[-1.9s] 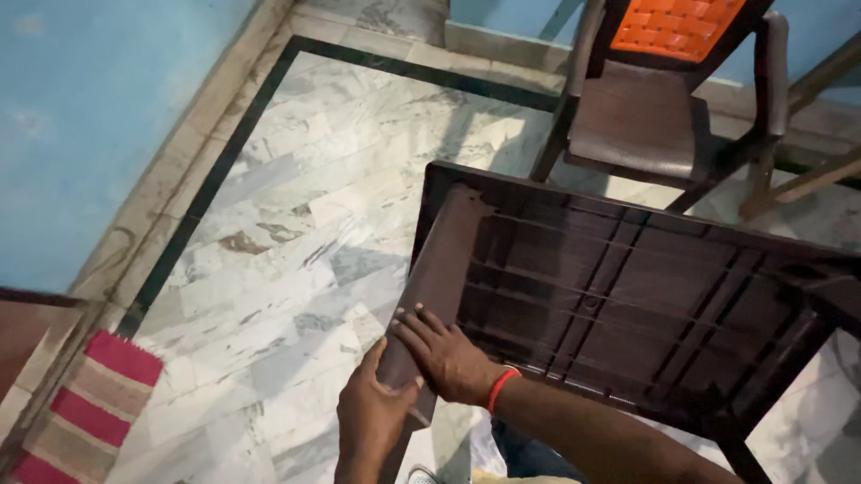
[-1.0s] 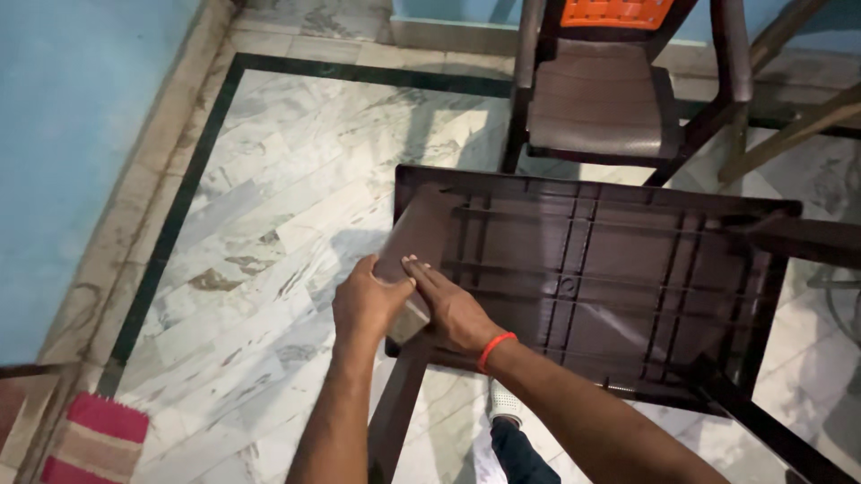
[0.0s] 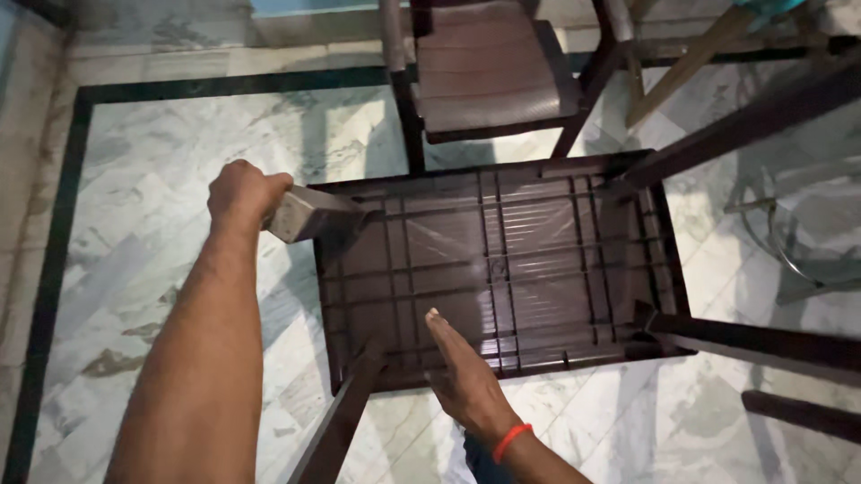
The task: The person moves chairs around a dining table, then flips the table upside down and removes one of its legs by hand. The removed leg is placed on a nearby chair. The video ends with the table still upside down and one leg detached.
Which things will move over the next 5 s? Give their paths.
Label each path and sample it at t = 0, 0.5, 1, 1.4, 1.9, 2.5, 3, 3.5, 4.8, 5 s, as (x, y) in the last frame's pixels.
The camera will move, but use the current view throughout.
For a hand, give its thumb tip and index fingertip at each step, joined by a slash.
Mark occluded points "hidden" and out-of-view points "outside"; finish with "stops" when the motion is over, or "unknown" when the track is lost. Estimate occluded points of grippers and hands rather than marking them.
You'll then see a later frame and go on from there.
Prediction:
dark brown plastic table: (500, 269) (496, 263) (496, 273) (496, 273) (496, 273) (496, 273) (496, 273) (496, 275) (498, 324) (498, 335)
left hand: (287, 183)/(258, 184) (274, 138)/(257, 132) (321, 198)/(297, 162) (406, 414)/(396, 362) (475, 473)/(465, 438) (536, 441)/(531, 409) (409, 387)/(409, 364) (314, 384)/(304, 376) (310, 463)/(298, 451) (305, 479)/(295, 469)
right hand: (436, 376)/(431, 317) (459, 340)/(458, 286) (448, 342)/(446, 293) (468, 393)/(476, 341) (574, 452)/(576, 407) (593, 434)/(594, 396) (605, 388)/(600, 358) (750, 320)/(744, 298) (769, 414)/(772, 406) (774, 439)/(779, 429)

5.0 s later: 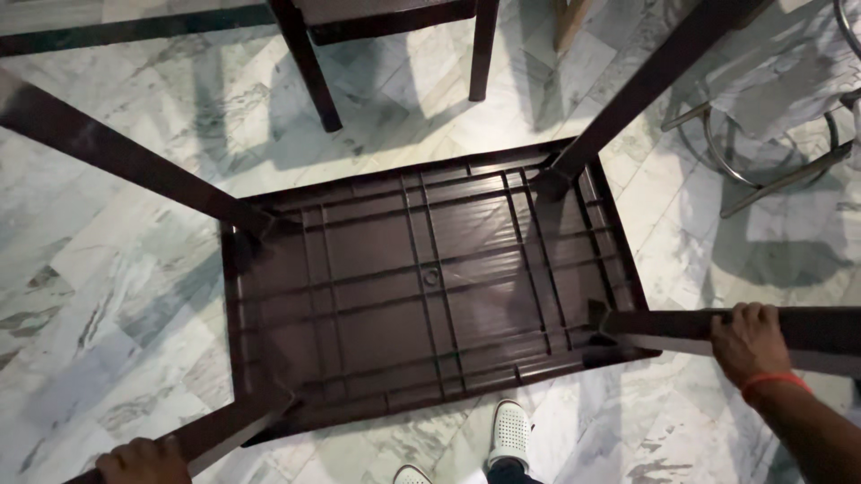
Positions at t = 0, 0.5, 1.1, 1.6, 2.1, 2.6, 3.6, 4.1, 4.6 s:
left hand: (173, 453)/(164, 444) (246, 447)/(241, 416) (438, 469)/(414, 399) outside outside outside outside outside outside
right hand: (722, 333)/(727, 323) (651, 354)/(640, 321) (534, 435)/(543, 364) outside outside outside outside outside outside

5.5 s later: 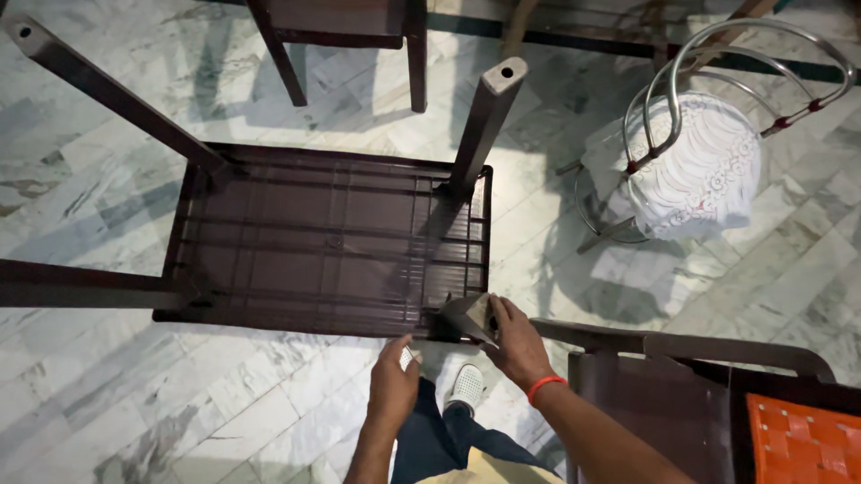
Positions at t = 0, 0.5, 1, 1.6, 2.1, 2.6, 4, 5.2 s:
dark brown plastic table: (332, 243) (332, 243) (332, 243) (353, 244) (364, 257) (368, 264) (361, 253) (352, 250)
left hand: (415, 359)/(409, 336) (420, 354)/(414, 335) (463, 339)/(461, 307) (482, 326)/(492, 291) (479, 325)/(488, 290) (478, 323)/(487, 291) (483, 316)/(495, 293) (480, 316)/(493, 291)
right hand: (484, 347)/(494, 294) (478, 340)/(496, 289) (477, 337)/(494, 295) (483, 335)/(493, 293) (481, 331)/(490, 294) (484, 329)/(489, 294) (478, 336)/(498, 306) (476, 331)/(496, 304)

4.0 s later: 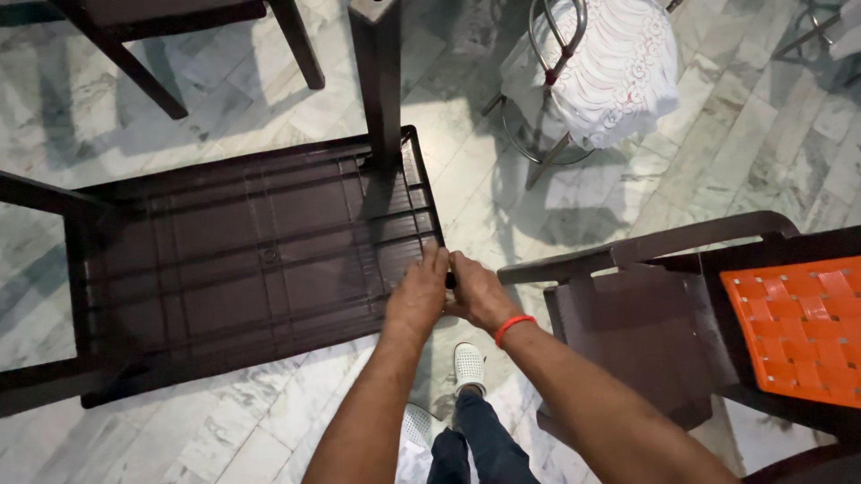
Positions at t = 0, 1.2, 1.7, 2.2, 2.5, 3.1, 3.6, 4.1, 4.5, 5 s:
dark brown plastic table: (269, 255) (264, 256) (266, 249) (267, 241) (265, 241) (265, 238) stops

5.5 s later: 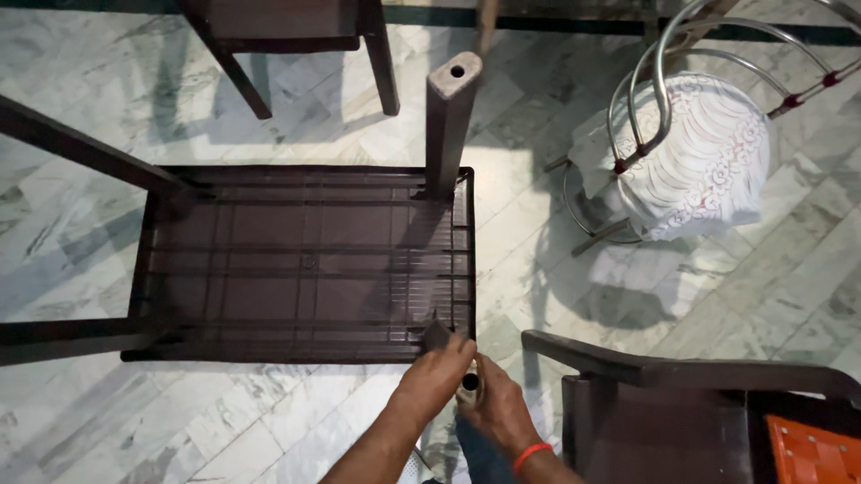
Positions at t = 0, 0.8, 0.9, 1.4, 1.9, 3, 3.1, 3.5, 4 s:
dark brown plastic table: (308, 262) (264, 285) (262, 288) (255, 283) (254, 277) (278, 261) (270, 257) (267, 243) (287, 241)
left hand: (456, 366)/(466, 352) (458, 367)/(486, 355) (457, 363)/(483, 348) (440, 355)/(467, 328) (444, 350)/(470, 325) (430, 352)/(469, 346) (430, 350)/(469, 347) (444, 342)/(479, 356) (433, 342)/(465, 351)
right hand: (459, 397)/(469, 350) (433, 386)/(446, 338) (435, 386)/(450, 340) (432, 372)/(442, 339) (419, 368)/(434, 337) (435, 374)/(442, 338) (433, 373)/(440, 339) (427, 372)/(439, 335) (424, 374)/(433, 332)

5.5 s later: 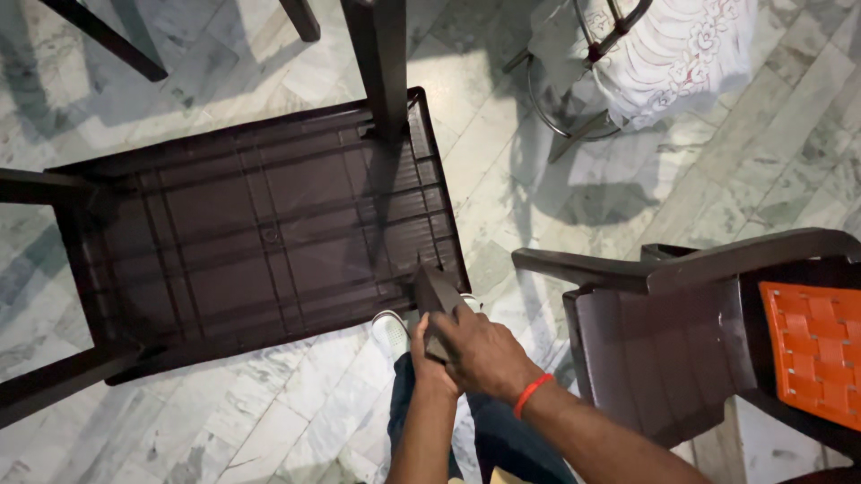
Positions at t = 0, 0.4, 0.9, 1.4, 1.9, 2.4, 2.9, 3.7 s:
dark brown plastic table: (269, 234) (255, 230) (246, 228) (253, 221) (252, 221) (254, 219) (256, 216) (244, 215)
right hand: (449, 365)/(436, 317) (435, 362)/(426, 319) (432, 352)/(423, 319) (447, 355)/(433, 323) (440, 355)/(427, 322) (443, 357)/(429, 318) (455, 368)/(440, 327) (445, 361)/(431, 321)

